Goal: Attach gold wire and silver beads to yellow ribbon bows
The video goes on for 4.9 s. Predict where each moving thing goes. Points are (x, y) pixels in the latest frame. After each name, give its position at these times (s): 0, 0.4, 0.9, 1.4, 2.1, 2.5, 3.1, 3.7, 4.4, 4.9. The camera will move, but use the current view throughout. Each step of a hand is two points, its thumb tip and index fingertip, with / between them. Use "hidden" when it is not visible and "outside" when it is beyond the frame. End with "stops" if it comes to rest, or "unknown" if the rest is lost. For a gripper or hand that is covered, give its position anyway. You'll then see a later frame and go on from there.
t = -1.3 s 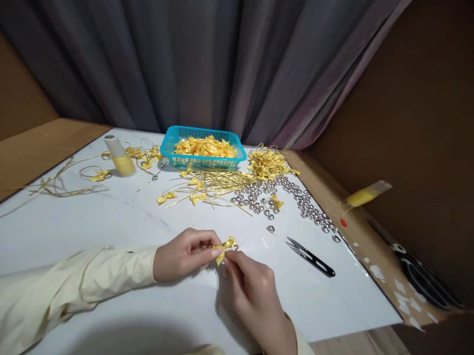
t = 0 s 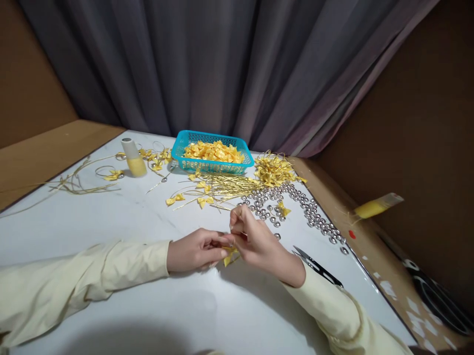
yellow ribbon bow with silver bead: (231, 255) (229, 259) (227, 258) (231, 262) (230, 267) (232, 269) (237, 254) (235, 269) (235, 272) (236, 261)
thin gold threading wire: (234, 232) (252, 218) (275, 201) (300, 182) (352, 192) (332, 216) (242, 287) hidden hidden (249, 283)
left hand: (235, 254)/(228, 259) (235, 251)/(223, 259) (234, 252)/(219, 257) (235, 262)/(222, 267) (232, 269)/(222, 274) (236, 272)/(223, 276) (240, 251)/(233, 263) (239, 267)/(229, 272) (238, 269)/(233, 276) (237, 262)/(230, 269)
right hand: (230, 235)/(235, 228) (216, 252)/(245, 251) (215, 250)/(239, 260) (314, 176)/(322, 205) (417, 147)/(397, 189) (370, 162)/(373, 200) (246, 285)/(242, 274) (240, 271)/(236, 274) (238, 267)/(241, 279) (261, 264)/(253, 239)

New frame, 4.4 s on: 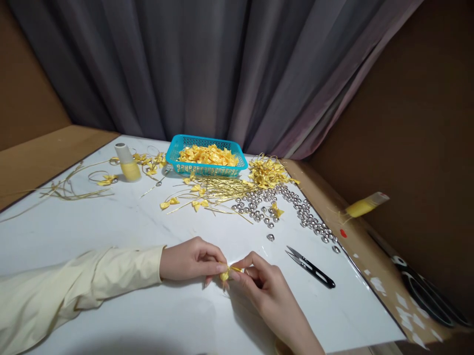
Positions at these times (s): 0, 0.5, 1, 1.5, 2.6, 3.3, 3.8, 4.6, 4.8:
yellow ribbon bow with silver bead: (228, 273) (229, 262) (229, 256) (229, 251) (230, 249) (231, 252) (230, 252) stops
thin gold threading wire: hidden (242, 284) (234, 279) (226, 274) (227, 264) (226, 265) (230, 272) (236, 283) (235, 283)
left hand: (230, 270)/(226, 278) (230, 263)/(224, 270) (230, 258)/(226, 267) (228, 255)/(226, 264) (227, 255)/(228, 262) (227, 258)/(227, 267) (233, 261)/(228, 266) (230, 258)/(225, 266) (229, 261)/(226, 268)
right hand: (231, 268)/(235, 280) (253, 264)/(247, 240) (231, 261)/(230, 275) (234, 267)/(229, 268) (231, 275)/(218, 281) (228, 272)/(215, 278) (229, 271)/(215, 282) (242, 265)/(243, 257) (230, 267)/(232, 259)

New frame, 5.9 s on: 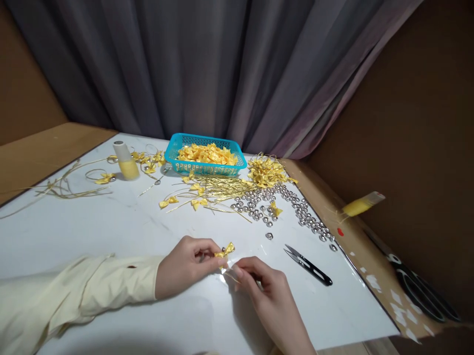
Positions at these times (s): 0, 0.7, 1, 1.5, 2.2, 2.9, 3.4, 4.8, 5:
yellow ribbon bow with silver bead: (225, 251) (225, 267) (227, 261) (226, 260) (226, 263) (227, 262) (227, 264) stops
left hand: (226, 259)/(221, 267) (224, 272)/(218, 282) (225, 270)/(220, 278) (224, 268)/(220, 277) (225, 268)/(221, 278) (224, 267)/(220, 277) (224, 270)/(222, 279) stops
right hand: (235, 267)/(231, 276) (229, 253)/(229, 268) (236, 256)/(238, 270) (230, 278)/(237, 295) (232, 259)/(239, 274) (233, 262)/(237, 279) (235, 264)/(242, 280) (233, 270)/(238, 287) (233, 276)/(240, 292)

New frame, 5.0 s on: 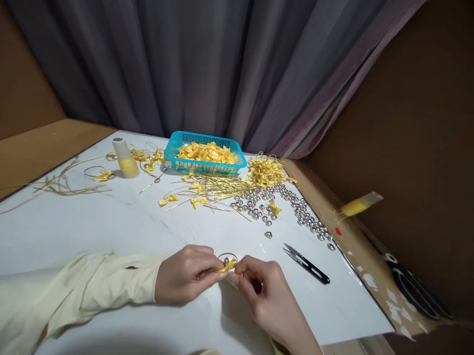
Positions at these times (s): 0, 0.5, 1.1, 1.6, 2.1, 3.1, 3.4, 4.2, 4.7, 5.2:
yellow ribbon bow with silver bead: (227, 265) (224, 252) (224, 249) (225, 249) (226, 249) (229, 250) (226, 246) (228, 256) (227, 254) (228, 249)
thin gold threading wire: hidden (228, 275) (241, 268) (247, 264) (232, 271) (227, 261) (231, 275) (237, 271) (234, 276) (230, 268)
left hand: (224, 270)/(221, 280) (223, 259)/(220, 267) (225, 256)/(220, 264) (225, 257)/(221, 264) (229, 258)/(225, 263) (231, 258)/(225, 262) (230, 254)/(226, 258) (231, 265)/(223, 273) (230, 264)/(224, 271) (229, 258)/(226, 263)
right hand: (232, 274)/(239, 290) (233, 272)/(235, 289) (246, 264)/(246, 276) (256, 268)/(254, 274) (221, 276)/(229, 282) (223, 269)/(216, 271) (237, 276)/(232, 291) (249, 252)/(246, 275) (230, 273)/(229, 270) (233, 269)/(227, 282)

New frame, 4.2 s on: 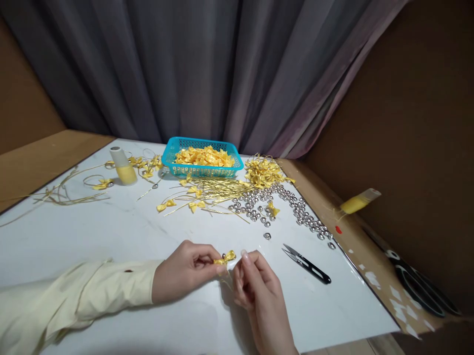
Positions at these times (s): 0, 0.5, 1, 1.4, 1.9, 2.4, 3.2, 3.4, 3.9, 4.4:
yellow ribbon bow with silver bead: (225, 258) (224, 257) (226, 251) (230, 254) (236, 254) (229, 252) (229, 257) (229, 258) (222, 259) (229, 259)
thin gold threading wire: (233, 273) (232, 279) (228, 271) (229, 272) (230, 273) (231, 274) (248, 261) (245, 259) (239, 254) (233, 248)
left hand: (228, 268)/(221, 276) (227, 267)/(221, 274) (226, 260)/(224, 265) (228, 264)/(228, 268) (236, 256)/(228, 262) (232, 253)/(223, 260) (233, 261)/(222, 266) (229, 260)/(219, 267) (232, 265)/(218, 268) (232, 261)/(220, 266)
right hand: (245, 254)/(243, 277) (228, 276)/(227, 273) (230, 272)/(225, 285) (229, 271)/(222, 284) (229, 269)/(220, 280) (225, 272)/(224, 273) (248, 269)/(258, 242) (232, 257)/(235, 234) (219, 262)/(218, 235) (227, 239)/(231, 228)

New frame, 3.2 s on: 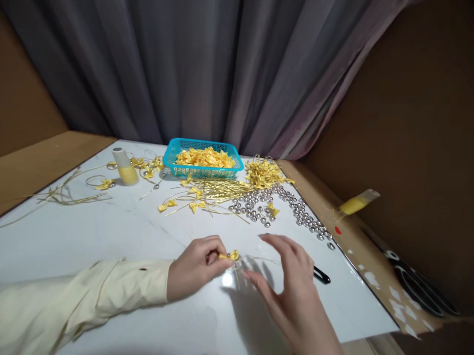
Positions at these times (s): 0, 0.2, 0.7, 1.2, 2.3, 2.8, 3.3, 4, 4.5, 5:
yellow ribbon bow with silver bead: (230, 256) (229, 257) (223, 259) (230, 258) (231, 259) (230, 277) (229, 275) (227, 256) (226, 252) (229, 256)
thin gold threading wire: (248, 260) (246, 258) (239, 253) (233, 247) (233, 248) hidden hidden (229, 245) stops
left hand: (233, 260)/(222, 265) (230, 259)/(220, 266) (232, 264)/(219, 267) (233, 260)/(221, 264) (233, 260)/(221, 265) (232, 282)/(220, 285) (231, 280)/(219, 281) (231, 260)/(219, 262) (232, 257)/(220, 257) (234, 263)/(222, 261)
right hand: (248, 267)/(258, 241) (232, 256)/(236, 233) (220, 261)/(219, 234) (228, 238)/(232, 227) (230, 228)/(249, 247) (277, 191)/(283, 207) (289, 187)/(294, 201) (239, 271)/(221, 227) (233, 242)/(229, 251) (231, 241)/(228, 250)

